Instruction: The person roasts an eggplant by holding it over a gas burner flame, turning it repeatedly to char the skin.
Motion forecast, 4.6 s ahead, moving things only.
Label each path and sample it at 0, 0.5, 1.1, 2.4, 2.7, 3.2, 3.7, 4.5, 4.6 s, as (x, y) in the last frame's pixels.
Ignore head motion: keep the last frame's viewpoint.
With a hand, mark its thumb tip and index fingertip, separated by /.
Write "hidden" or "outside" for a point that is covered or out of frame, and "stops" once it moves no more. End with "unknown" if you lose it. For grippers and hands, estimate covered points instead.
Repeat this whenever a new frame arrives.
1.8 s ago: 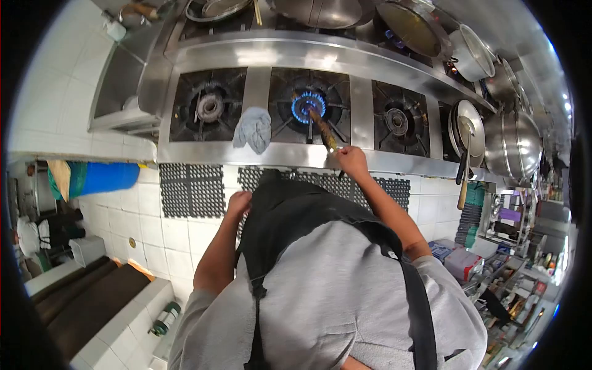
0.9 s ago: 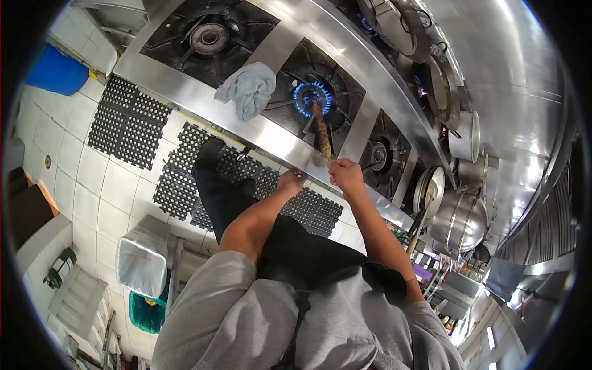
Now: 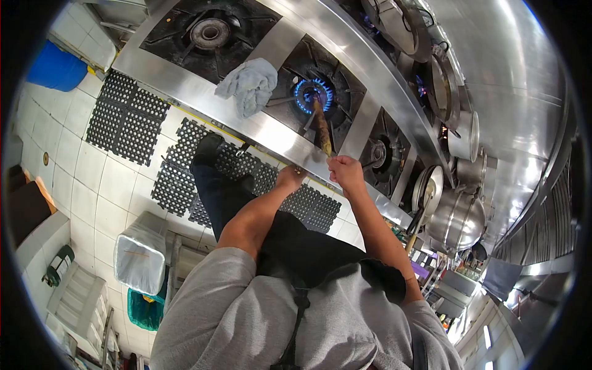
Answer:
charred eggplant on a skewer: (322, 127) (323, 127) (324, 127) (330, 129) (333, 128) (335, 128) (331, 131) (325, 135) (325, 135)
left hand: (307, 173)/(299, 170) (307, 172)/(298, 170) (281, 179)/(273, 180) (165, 171)/(163, 169) (170, 176)/(169, 175) (181, 161)/(176, 162) (178, 165)/(177, 163) (179, 161)/(179, 159) (178, 163)/(179, 159)

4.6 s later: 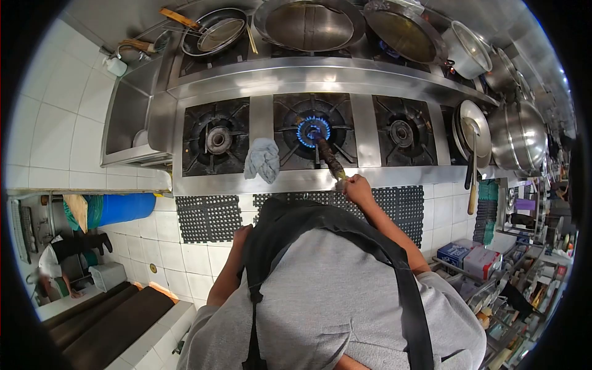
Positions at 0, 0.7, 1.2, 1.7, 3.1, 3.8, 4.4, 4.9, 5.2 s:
right hand: (346, 183)/(347, 185) (342, 182)/(342, 183) (340, 182)/(340, 185) (336, 184)/(336, 188) (333, 191)/(332, 194) (333, 192)/(331, 194) (341, 182)/(337, 186) stops

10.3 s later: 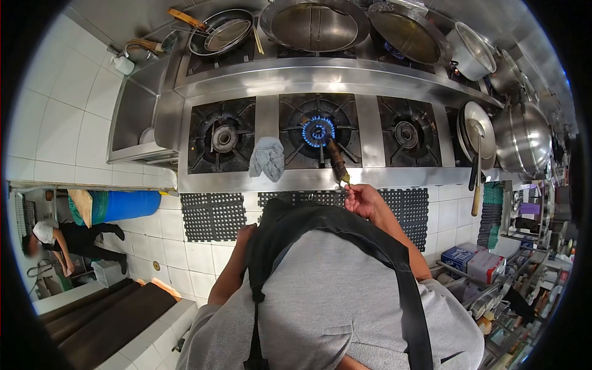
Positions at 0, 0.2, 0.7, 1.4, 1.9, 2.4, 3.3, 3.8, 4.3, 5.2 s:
right hand: (350, 186)/(347, 188) (350, 184)/(348, 188) (350, 185)/(352, 188) (352, 187)/(358, 188) (354, 185)/(359, 188) (355, 185)/(359, 188) (353, 173)/(351, 177) (351, 184)/(349, 187) (345, 190)/(344, 193) (348, 187)/(346, 192)

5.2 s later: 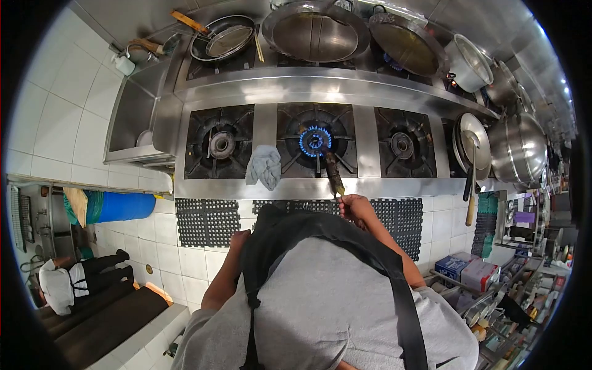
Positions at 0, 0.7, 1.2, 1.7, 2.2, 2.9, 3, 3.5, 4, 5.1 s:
right hand: (344, 197)/(341, 201) (346, 198)/(342, 202) (338, 201)/(335, 206) (332, 200)/(331, 205) (334, 203)/(337, 205) (340, 194)/(338, 197) (339, 194)/(337, 197) (341, 195)/(337, 198) (339, 197)/(337, 199) (344, 197)/(348, 198)

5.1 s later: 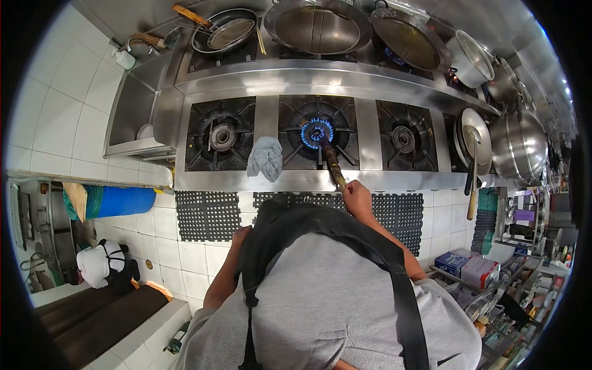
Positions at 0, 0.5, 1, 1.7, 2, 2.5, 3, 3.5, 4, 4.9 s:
right hand: (346, 189)/(350, 190) (345, 189)/(350, 189) (345, 177)/(345, 180) (343, 182)/(341, 187) (342, 184)/(340, 189) (342, 187)/(340, 193) (345, 183)/(341, 187) stops

